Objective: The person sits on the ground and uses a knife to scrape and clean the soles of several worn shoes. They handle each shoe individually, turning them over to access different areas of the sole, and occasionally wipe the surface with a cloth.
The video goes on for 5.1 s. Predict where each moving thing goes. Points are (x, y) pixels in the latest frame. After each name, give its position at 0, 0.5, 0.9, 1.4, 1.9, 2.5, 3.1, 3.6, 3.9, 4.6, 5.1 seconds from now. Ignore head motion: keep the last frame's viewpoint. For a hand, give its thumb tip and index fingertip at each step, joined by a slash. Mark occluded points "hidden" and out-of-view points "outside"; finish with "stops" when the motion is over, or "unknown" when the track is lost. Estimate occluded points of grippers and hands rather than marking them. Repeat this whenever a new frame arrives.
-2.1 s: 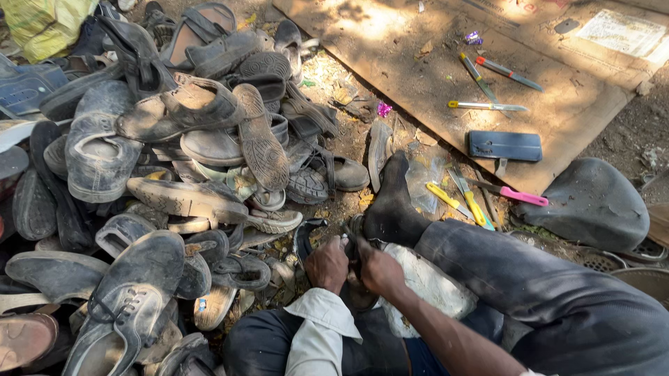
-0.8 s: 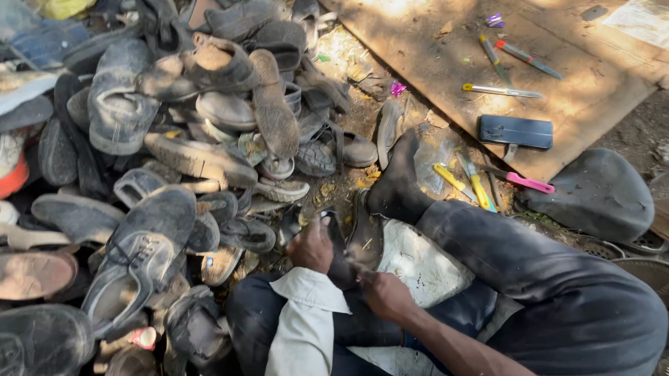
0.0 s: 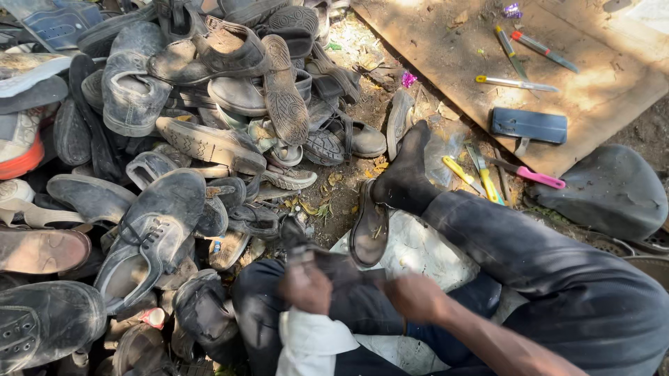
pink-handled knife: (376, 281) (395, 259) (400, 245) (394, 258) (391, 257) (447, 243) (428, 221) (409, 255) (518, 264) (477, 256) (475, 253)
dark brown shoe sole: (369, 223) (369, 223) (369, 223) (369, 223) (369, 223) (369, 223) (369, 223) (381, 241) (451, 234) hidden hidden
black leather shoe upper: (324, 265) (325, 224) (354, 253) (363, 254) (364, 255) (369, 283) hidden hidden hidden hidden hidden
dusty shoe with reddish-brown sole: (398, 120) (398, 120) (398, 120) (398, 120) (398, 120) (398, 120) (398, 120) (398, 120) (398, 120) (396, 115) (346, 228)
left hand: (293, 255)/(287, 251) (301, 211)/(286, 201) (355, 240)/(332, 224) (369, 241)/(333, 220) (366, 235)/(347, 227) (369, 274)/(364, 250) (399, 129)/(389, 128) (374, 246)/(361, 253) (340, 218)/(341, 226) (399, 131)/(388, 140) (385, 246)/(383, 253)
right hand: (384, 285)/(382, 280) (403, 269)/(401, 258) (407, 259)/(405, 245) (395, 264)/(386, 263) (393, 267)/(386, 259) (455, 253)/(450, 239) (431, 237)/(437, 240) (394, 262)/(389, 263) (483, 254)/(473, 257) (467, 262)/(462, 263) (459, 263)/(459, 275)

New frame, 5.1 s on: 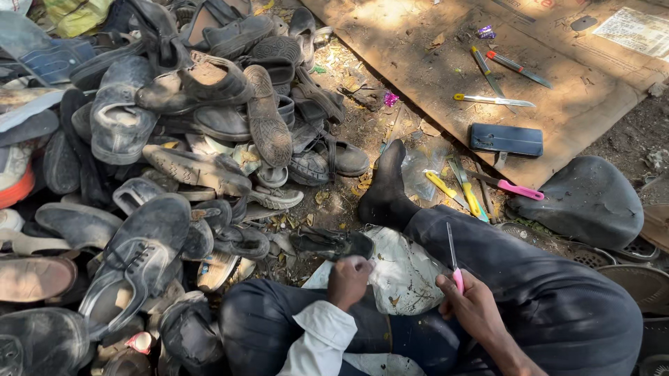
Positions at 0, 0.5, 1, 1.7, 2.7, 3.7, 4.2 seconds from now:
pink-handled knife: (455, 263) (439, 271) (418, 282) (386, 260) (391, 239) (360, 215) hidden
dusty shoe with reddish-brown sole: (330, 244) (336, 246) (347, 227) (343, 217) (343, 216) (347, 215) (341, 218)
left hand: (369, 261)/(368, 267) (326, 248)/(318, 242) (342, 242)/(336, 238) (353, 227)/(339, 230) (349, 218)/(337, 225) stops
right hand: (440, 275)/(441, 287) (434, 288)/(439, 302) (426, 294)/(434, 313) (395, 272)/(399, 284) (404, 251)/(404, 245) (366, 229)/(370, 229) (365, 240)/(369, 238)

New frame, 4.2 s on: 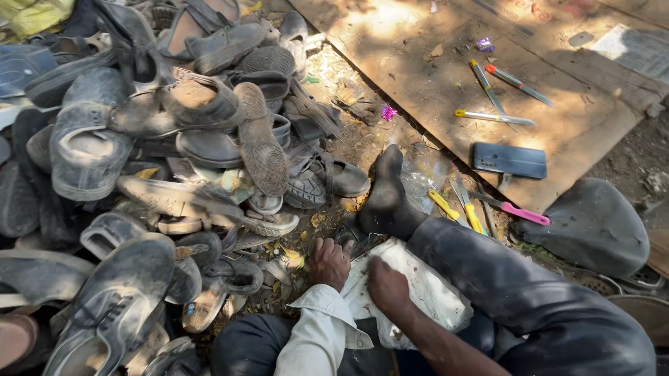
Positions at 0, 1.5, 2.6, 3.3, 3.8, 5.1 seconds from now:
pink-handled knife: hidden (364, 275) (377, 282) (373, 290) (372, 306) (388, 308)
dusty shoe with reddish-brown sole: (348, 240) (354, 247) (361, 255) (363, 254) (366, 258) (381, 263)
left hand: (357, 239)/(344, 252) (357, 255)/(346, 260) (365, 252)/(358, 264) (365, 256)/(359, 268) (365, 254)/(357, 263) (375, 252)/(369, 248)
right hand: (373, 265)/(376, 262) (368, 273)/(371, 282) (379, 289)/(381, 299) (375, 289)/(381, 299) (374, 322)/(376, 330) (383, 312)/(377, 328)

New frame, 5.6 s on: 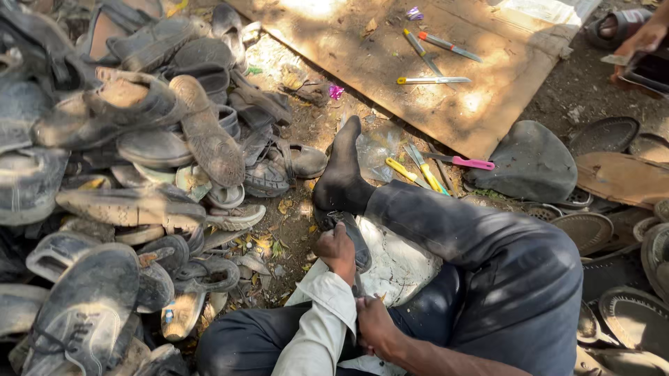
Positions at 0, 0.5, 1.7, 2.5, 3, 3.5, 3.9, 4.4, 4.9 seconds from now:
pink-handled knife: (360, 286) (360, 275) (358, 254) (359, 246) (361, 263) (345, 243) (330, 232) (341, 236) (338, 242)
dusty shoe with reddish-brown sole: (351, 240) (360, 249) (314, 262) (306, 257) (307, 258) (307, 256) (315, 239) (324, 234) (322, 233)
left hand: (341, 224)/(340, 230) (363, 255)/(355, 233) (360, 253)/(341, 234) (356, 242)/(337, 235) (355, 240)/(336, 236) (340, 230)/(320, 227) (318, 218)/(305, 229) (330, 224)/(316, 228) (328, 224)/(314, 226)
right hand: (361, 297)/(353, 309) (362, 275)/(358, 289) (356, 260)/(359, 268) (359, 255)/(363, 260) (360, 268)/(363, 273) (348, 251)/(353, 255) (335, 249)/(341, 256) (343, 242)/(351, 253) (339, 249)/(346, 257)

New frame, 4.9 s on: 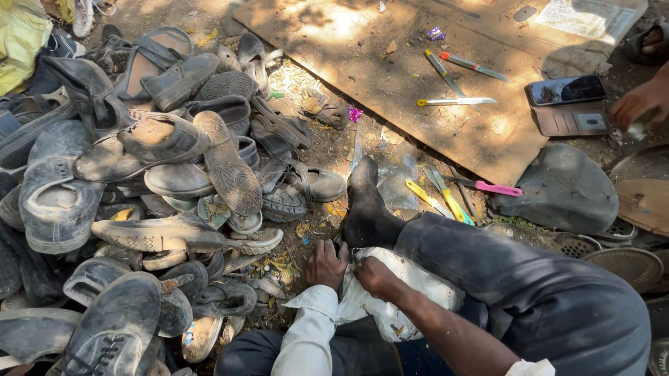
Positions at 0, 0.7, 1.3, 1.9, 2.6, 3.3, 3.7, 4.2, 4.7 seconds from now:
pink-handled knife: (354, 262) (360, 283) (358, 303) (354, 272) (348, 272) (350, 291) (361, 285) (355, 289) (362, 324)
dusty shoe with reddish-brown sole: (339, 253) (339, 253) (338, 261) (331, 260) (327, 256) (327, 266) (334, 273) (335, 279) (336, 278)
left hand: (345, 245)/(332, 246) (342, 241)/(329, 248) (335, 242)/(324, 247) (328, 236)/(311, 235) (316, 231)/(314, 241) (313, 230)/(313, 243) (315, 234)/(311, 244) (315, 242)/(318, 250) (314, 239)/(317, 247)
right hand: (355, 269)/(362, 278) (357, 289)/(362, 300) (361, 315)/(369, 327) (359, 281)/(368, 287) (356, 286)/(366, 298) (352, 298)/(362, 313) (366, 293)/(374, 304) (353, 290)/(364, 305) (365, 334)/(373, 344)

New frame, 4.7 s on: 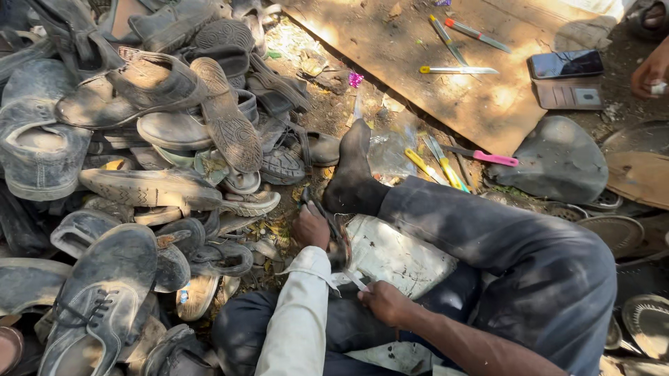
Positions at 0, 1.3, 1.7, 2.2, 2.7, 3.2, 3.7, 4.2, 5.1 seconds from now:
pink-handled knife: (356, 282) (348, 266) (335, 267) (348, 247) (332, 248) (359, 274) (386, 249) (383, 245) (364, 251)
dusty shoe with reddish-brown sole: (334, 236) (344, 233) (344, 233) (344, 233) (344, 233) (344, 233) (344, 233) (335, 219) (345, 234)
dusty dark shoe upper: hidden (321, 235) (303, 236) (304, 240) (303, 240) (297, 246) (299, 248) (298, 240) (298, 240)
left hand: (312, 200)/(314, 210) (296, 211)/(300, 220) (318, 244)/(294, 247) (320, 248)/(298, 258) (314, 254)/(304, 263) (305, 256)/(298, 263) (321, 259)/(296, 241) (364, 230)/(349, 232) (330, 225)/(330, 234)
right hand: (360, 290)/(367, 300) (347, 279)/(351, 288) (343, 278)/(346, 280) (362, 252)/(360, 248) (341, 251)/(342, 257) (374, 277)/(377, 280) (402, 261)/(396, 252) (397, 254)/(396, 255) (372, 257)/(370, 251)

